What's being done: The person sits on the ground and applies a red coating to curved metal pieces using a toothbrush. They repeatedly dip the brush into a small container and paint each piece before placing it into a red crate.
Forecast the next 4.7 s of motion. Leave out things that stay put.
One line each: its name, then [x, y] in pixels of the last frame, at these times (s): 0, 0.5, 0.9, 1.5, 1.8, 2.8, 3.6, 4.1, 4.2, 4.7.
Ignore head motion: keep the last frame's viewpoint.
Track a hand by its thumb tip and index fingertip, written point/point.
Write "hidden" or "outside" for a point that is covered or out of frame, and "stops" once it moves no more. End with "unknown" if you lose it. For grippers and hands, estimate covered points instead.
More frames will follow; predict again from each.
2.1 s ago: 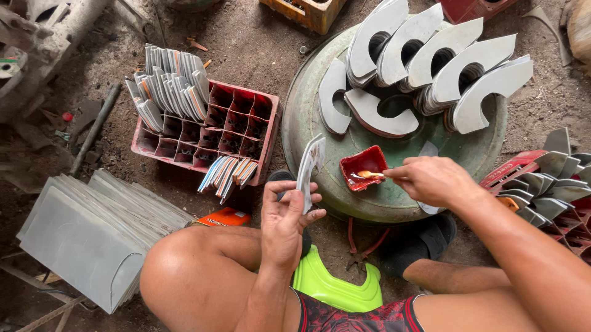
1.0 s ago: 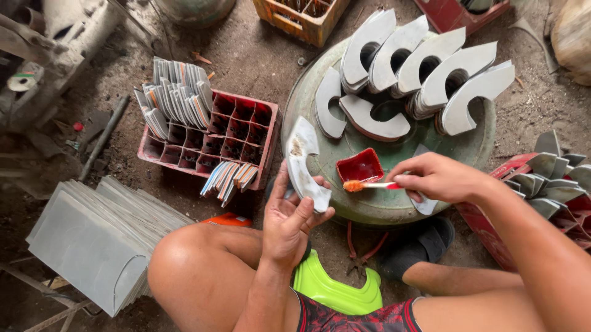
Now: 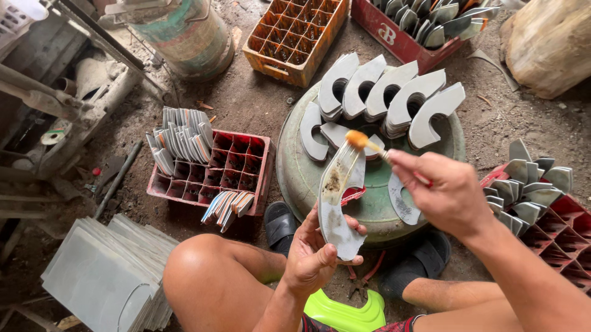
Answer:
red and white toothbrush: [388, 156] [404, 152] [406, 162] [413, 150] [404, 148] [376, 207] [374, 184] [382, 157] [401, 141] [397, 160]
small bunch of light grey curved metal pieces: [336, 198] [339, 201] [330, 197] [327, 196] [332, 198] [337, 196] [326, 193] [321, 191] [322, 193] [349, 172]
left hand: [333, 248]/[331, 198] [331, 254]/[333, 203] [320, 250]/[318, 199] [320, 249]/[315, 199] [323, 251]/[323, 200] [321, 244]/[316, 191] [319, 244]/[308, 192] [313, 246]/[301, 195] [313, 249]/[300, 194] [302, 209]/[317, 187]
right hand: [396, 176]/[390, 158] [413, 170]/[407, 149] [416, 191]/[405, 172] [419, 172]/[412, 152] [412, 172]/[407, 150] [395, 217]/[378, 198] [394, 197]/[382, 174] [398, 183]/[386, 160] [417, 166]/[406, 143] [422, 181]/[404, 160]

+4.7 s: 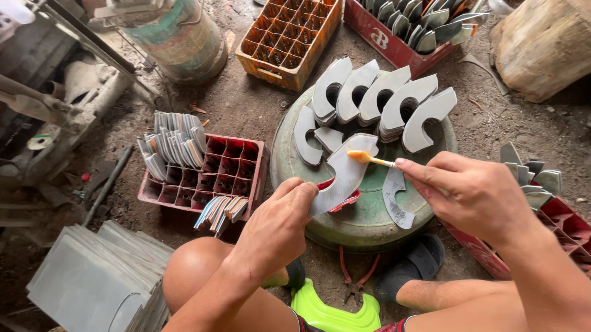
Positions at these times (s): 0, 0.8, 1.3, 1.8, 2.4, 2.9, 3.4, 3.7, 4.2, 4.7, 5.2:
red and white toothbrush: [393, 165] [406, 143] [403, 144] [385, 154] [400, 153] [369, 199] [376, 181] [367, 190] [415, 136] [361, 241] [399, 177]
small bunch of light grey curved metal pieces: [345, 177] [348, 166] [346, 168] [346, 167] [348, 163] [339, 156] [332, 151] [331, 150] [342, 158] [360, 217] [350, 174]
left hand: [298, 215]/[313, 192] [312, 212]/[321, 187] [313, 217]/[320, 189] [315, 215]/[319, 193] [312, 215]/[318, 192] [314, 209]/[305, 168] [318, 208]/[293, 153] [319, 207]/[291, 153] [315, 212]/[304, 159] [317, 246]/[350, 183] [361, 230]/[351, 182]
right hand: [418, 186]/[401, 166] [423, 168]/[411, 146] [416, 161]/[408, 141] [395, 175]/[385, 154] [417, 166]/[411, 146] [395, 211]/[374, 193] [390, 203]/[374, 184] [384, 203]/[368, 187] [424, 161]/[424, 135] [380, 240]/[380, 230] [365, 207]/[369, 194]

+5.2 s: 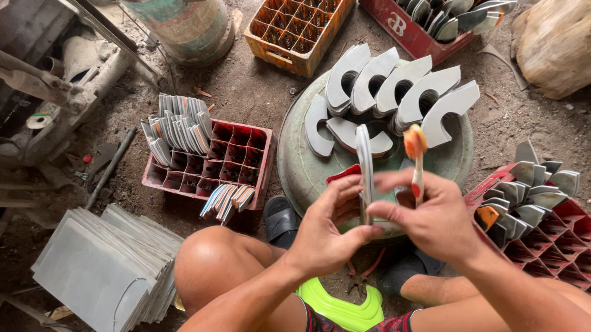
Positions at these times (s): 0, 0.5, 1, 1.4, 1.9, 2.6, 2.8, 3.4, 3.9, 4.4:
red and white toothbrush: [417, 177] [363, 185] [365, 188] [369, 215] [393, 175] [408, 151] [400, 153] [382, 181] [418, 160] [417, 160]
small bunch of light grey curved metal pieces: [365, 173] [281, 163] [293, 163] [300, 168] [339, 198] [353, 204] [351, 205] [344, 200] [357, 182] [356, 182]
left hand: [377, 233]/[366, 182] [303, 192]/[290, 164] [314, 198]/[303, 164] [317, 196]/[309, 165] [340, 228]/[352, 195] [349, 253]/[363, 213] [347, 251]/[362, 212] [347, 245]/[355, 205] [322, 217]/[335, 186] [312, 210]/[330, 182]
right hand: [381, 209]/[384, 195] [375, 191]/[367, 185] [375, 196]/[371, 190] [375, 214]/[372, 211] [409, 195]/[398, 179] [414, 176]/[406, 154] [413, 176]/[408, 153] [395, 191]/[390, 168] [436, 179]/[427, 158] [429, 184]/[417, 164]

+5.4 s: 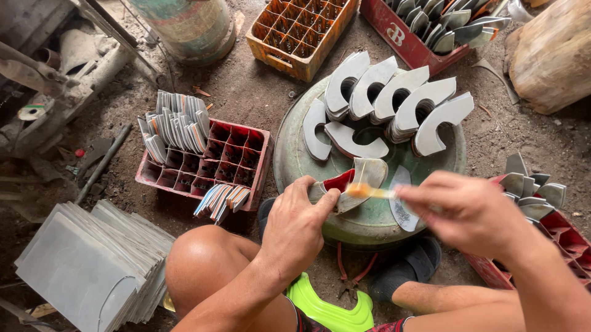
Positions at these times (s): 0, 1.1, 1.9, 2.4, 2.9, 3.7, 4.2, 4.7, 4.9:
red and white toothbrush: [395, 195] [391, 197] outside outside outside outside outside outside outside
small bunch of light grey curved metal pieces: [358, 188] [356, 189] [462, 235] [541, 212] [510, 199] hidden hidden hidden hidden
left hand: [314, 214]/[334, 187] [310, 216]/[329, 188] [439, 244]/[460, 208] [534, 214]/[535, 197] [542, 211]/[534, 200] [532, 201]/[528, 192] [527, 200]/[531, 188] [529, 199]/[538, 185] [504, 196]/[527, 190]
right hand: [409, 205]/[394, 188] [413, 204]/[400, 187] outside outside outside outside outside outside outside

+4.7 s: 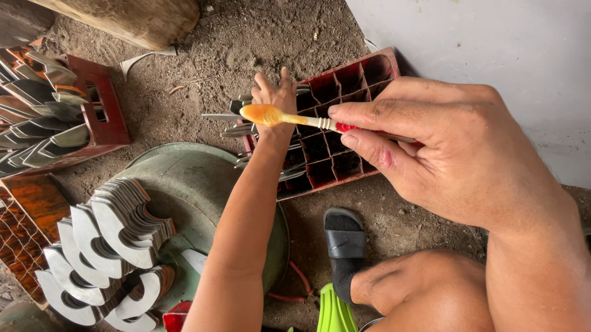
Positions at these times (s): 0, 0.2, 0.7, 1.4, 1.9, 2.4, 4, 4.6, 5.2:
red and white toothbrush: [328, 124] [332, 124] [330, 124] [278, 139] [181, 203] [106, 323] [297, 97] [200, 300] [201, 309]
single stained grey curved metal piece: [196, 261] [196, 261] [196, 261] [196, 261] [196, 261] [189, 329] hidden outside outside
left hand: [293, 86]/[282, 68] [290, 99]/[290, 73] [303, 86]/[280, 69] [220, 168]/[202, 146] outside [245, 258]/[245, 267] outside outside outside
right hand: [349, 140]/[336, 111] [349, 138]/[338, 108] [352, 140]/[341, 110] [288, 165]/[282, 126] [193, 223]/[190, 201] outside/[116, 311] [291, 113]/[298, 98] [207, 299]/[199, 296] [205, 313]/[203, 304]

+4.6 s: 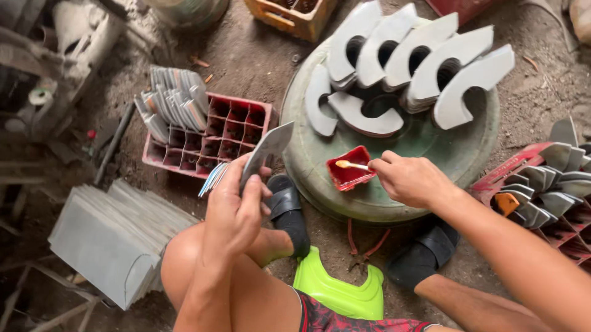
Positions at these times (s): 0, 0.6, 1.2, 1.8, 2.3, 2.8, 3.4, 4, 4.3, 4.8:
red and white toothbrush: [368, 168] [368, 175] [372, 201] [363, 170] [416, 146] [422, 150] [386, 194] [374, 187] [365, 193] [338, 228]
single stained grey curved metal piece: [264, 153] [211, 187] [210, 193] [299, 187] [318, 181] [316, 180] [313, 181] [316, 207] [309, 206] [311, 205]
left hand: [256, 177]/[264, 159] [229, 202]/[230, 173] [233, 205]/[230, 174] [309, 214]/[313, 189] [313, 217]/[315, 187] [307, 217]/[306, 190] [305, 213]/[306, 198] [253, 247]/[303, 205] [244, 242]/[297, 203] [239, 256]/[297, 201]
right hand: [379, 176]/[373, 166] [375, 183]/[367, 173] [383, 201]/[372, 203] [376, 191]/[377, 168] [406, 172]/[415, 144] [428, 173]/[434, 149] [401, 211]/[396, 187] [387, 210]/[377, 187] [379, 218]/[369, 197] [361, 231]/[349, 209]

